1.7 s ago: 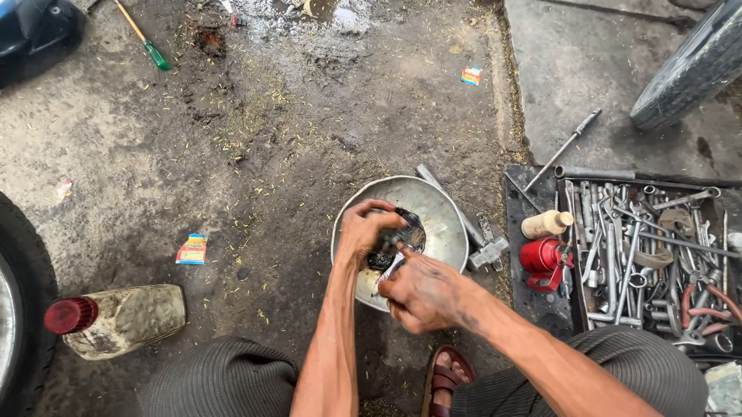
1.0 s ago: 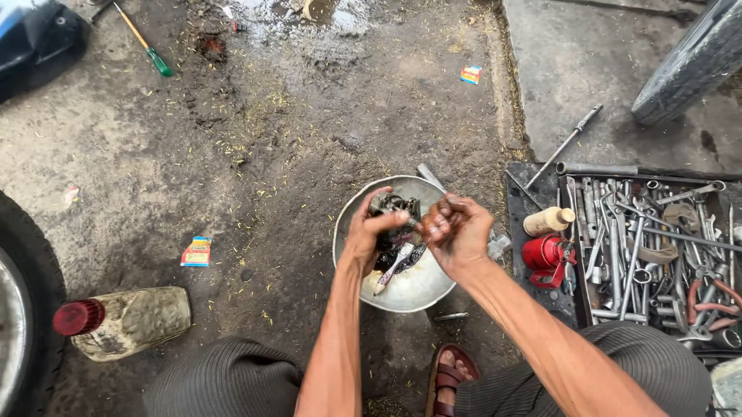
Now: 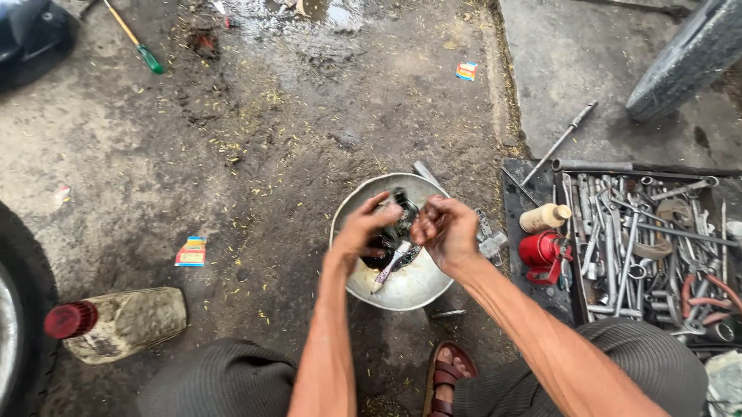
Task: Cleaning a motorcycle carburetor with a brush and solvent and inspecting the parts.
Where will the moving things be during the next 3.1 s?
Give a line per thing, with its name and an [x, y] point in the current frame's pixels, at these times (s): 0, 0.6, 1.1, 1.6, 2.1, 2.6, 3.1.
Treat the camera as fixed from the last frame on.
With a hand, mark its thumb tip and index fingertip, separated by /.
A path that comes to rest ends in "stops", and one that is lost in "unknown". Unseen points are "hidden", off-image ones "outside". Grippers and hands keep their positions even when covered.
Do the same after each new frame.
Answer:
grey metal carburetor: [395, 220] [388, 240] [366, 234] [389, 227] [385, 237] stops
left hand: [396, 210]/[391, 204] [394, 230]/[386, 220] [355, 210]/[360, 207] [383, 220]/[367, 219] [384, 221]/[377, 226] [384, 216]/[381, 217] [384, 218]/[381, 218]
right hand: [420, 215]/[417, 230] [382, 283]/[388, 281] [376, 235]/[379, 234] [414, 212]/[418, 220] [402, 204]/[394, 214] [405, 208]/[402, 224] [398, 280]/[408, 284]

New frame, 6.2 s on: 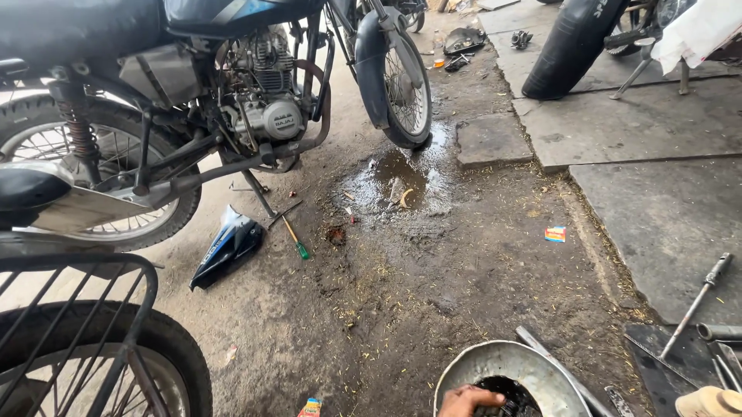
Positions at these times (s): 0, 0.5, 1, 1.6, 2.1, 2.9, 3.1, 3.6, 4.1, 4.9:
cream plastic squeeze bottle: [710, 404] [710, 404] [710, 404] [710, 404] [710, 404] [710, 404] [710, 404] [710, 404] [710, 404] [674, 342]
left hand: [499, 400]/[493, 403] [494, 390]/[488, 371] [505, 415]/[495, 401] [501, 382]/[498, 376] [484, 384]/[477, 379] [476, 361]/[495, 375] [477, 362]/[492, 374] [491, 379]/[490, 388] [483, 373]/[493, 383] [495, 386]/[496, 398]

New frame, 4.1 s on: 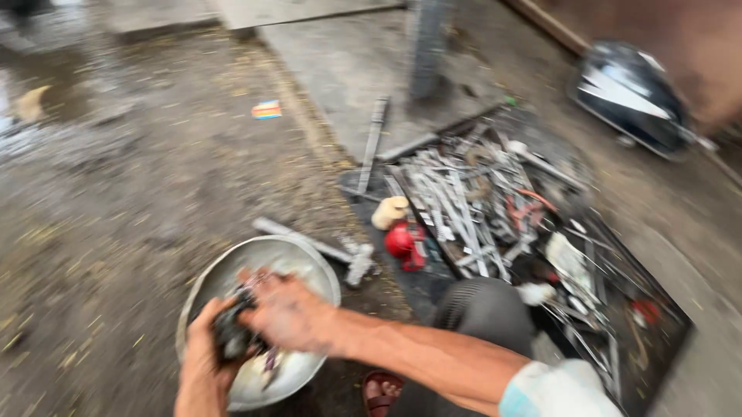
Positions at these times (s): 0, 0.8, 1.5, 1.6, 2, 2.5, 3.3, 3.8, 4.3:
grey metal carburetor: [235, 327] [243, 336] [236, 297] [239, 293] [230, 297] [219, 297] [235, 296] [240, 304] [245, 296]
cream plastic squeeze bottle: [390, 212] [357, 184] [300, 133] [267, 166] [203, 248] [214, 246] [219, 232] [223, 263] [213, 281]
left hand: [214, 301]/[231, 301] [231, 306]/[239, 313] [199, 289]/[250, 278] [198, 286]/[246, 276] [184, 292]/[239, 281] [241, 298]/[227, 280] [267, 301]/[222, 275] [197, 290]/[244, 282] [202, 284]/[247, 282]
right hand: [257, 339]/[251, 325] [369, 215]/[375, 219] [300, 134]/[292, 134] [271, 182]/[270, 165] [210, 278]/[217, 224] [223, 275]/[224, 217] [222, 260]/[233, 200] [232, 288]/[235, 227] [224, 312]/[225, 241]

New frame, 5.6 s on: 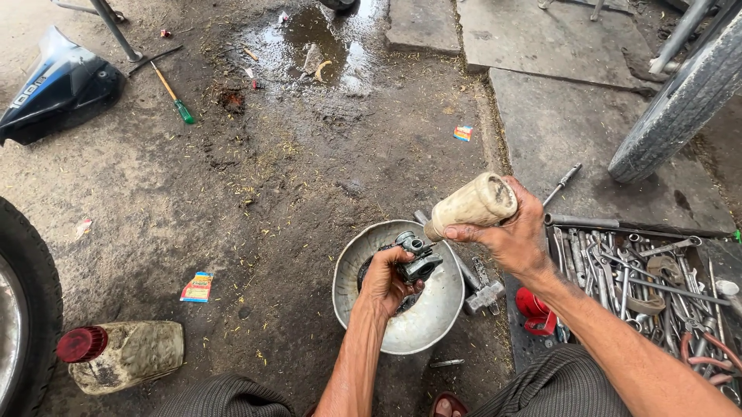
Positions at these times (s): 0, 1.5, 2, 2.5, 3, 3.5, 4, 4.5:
grey metal carburetor: [415, 258] [392, 255] [420, 250] [394, 270] [391, 292] [477, 280] [485, 291] [540, 369]
cream plastic squeeze bottle: [474, 205] [477, 205] [546, 211] [583, 388] [619, 402] stops
left hand: [409, 255]/[413, 251] [368, 227]/[409, 241] [442, 252]/[407, 243] [422, 280]/[391, 275] [401, 282]/[381, 274] [501, 291]/[477, 269] [467, 261]/[452, 254] [397, 287]/[397, 236]
right hand: [449, 231]/[470, 195] [451, 235]/[470, 192] [544, 216]/[531, 209] [573, 414]/[580, 403] [547, 376]/[564, 362] [466, 314]/[484, 262] [494, 308]/[481, 279] [519, 370]/[545, 364]

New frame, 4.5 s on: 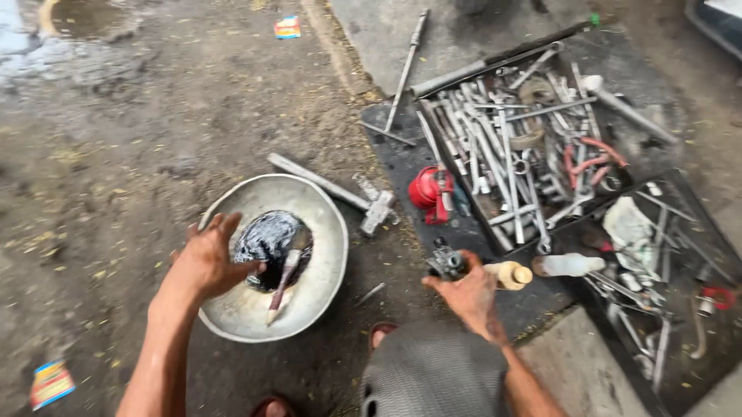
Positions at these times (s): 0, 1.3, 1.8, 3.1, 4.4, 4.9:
grey metal carburetor: [446, 262] hidden hidden hidden [470, 249] [470, 249]
dirty plastic oil jug: hidden outside [25, 330] [77, 341] [145, 324] [145, 324]
red-handled paintbrush: [284, 281] [284, 281] [284, 281] [284, 281] [278, 288] [260, 186]
left hand: [261, 271]/[234, 212] outside outside [57, 324]/[45, 327] outside/[131, 412] outside

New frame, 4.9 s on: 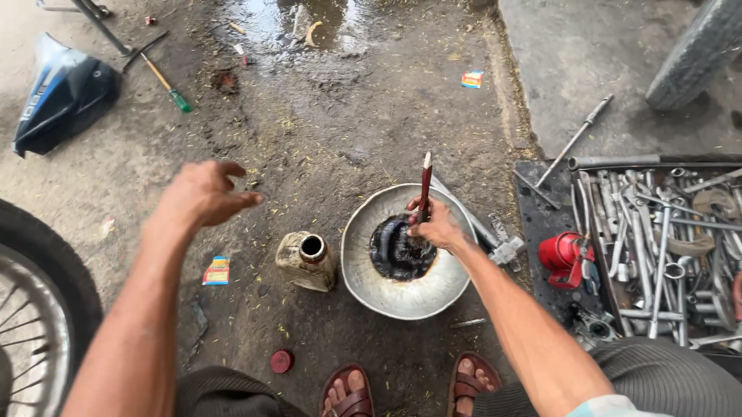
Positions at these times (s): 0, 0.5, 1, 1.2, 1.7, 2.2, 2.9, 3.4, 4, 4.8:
red-handled paintbrush: [424, 195] [421, 180] [441, 158] [454, 145] [403, 204] [474, 203] [468, 216] [462, 227] stops
round metal basin: [408, 251] [408, 251] [408, 251] [408, 251] [408, 251] [408, 251] [405, 179] [345, 127] [326, 140] [333, 137]
left hand: [257, 204]/[238, 177] [266, 238]/[250, 218] [271, 236]/[256, 217] [274, 240]/[260, 216] [275, 248]/[264, 216] [287, 283]/[302, 230] [265, 195]/[278, 182] [256, 165]/[252, 150] [233, 177]/[229, 176] [243, 188]/[237, 187]
right hand: [407, 234]/[408, 212] [403, 213]/[412, 200] [417, 168]/[421, 191] [426, 148]/[425, 177] [393, 215]/[397, 235] [461, 216]/[483, 231] [474, 178]/[482, 178] [432, 128]/[440, 126] [412, 140]/[421, 144] [425, 127]/[427, 124]

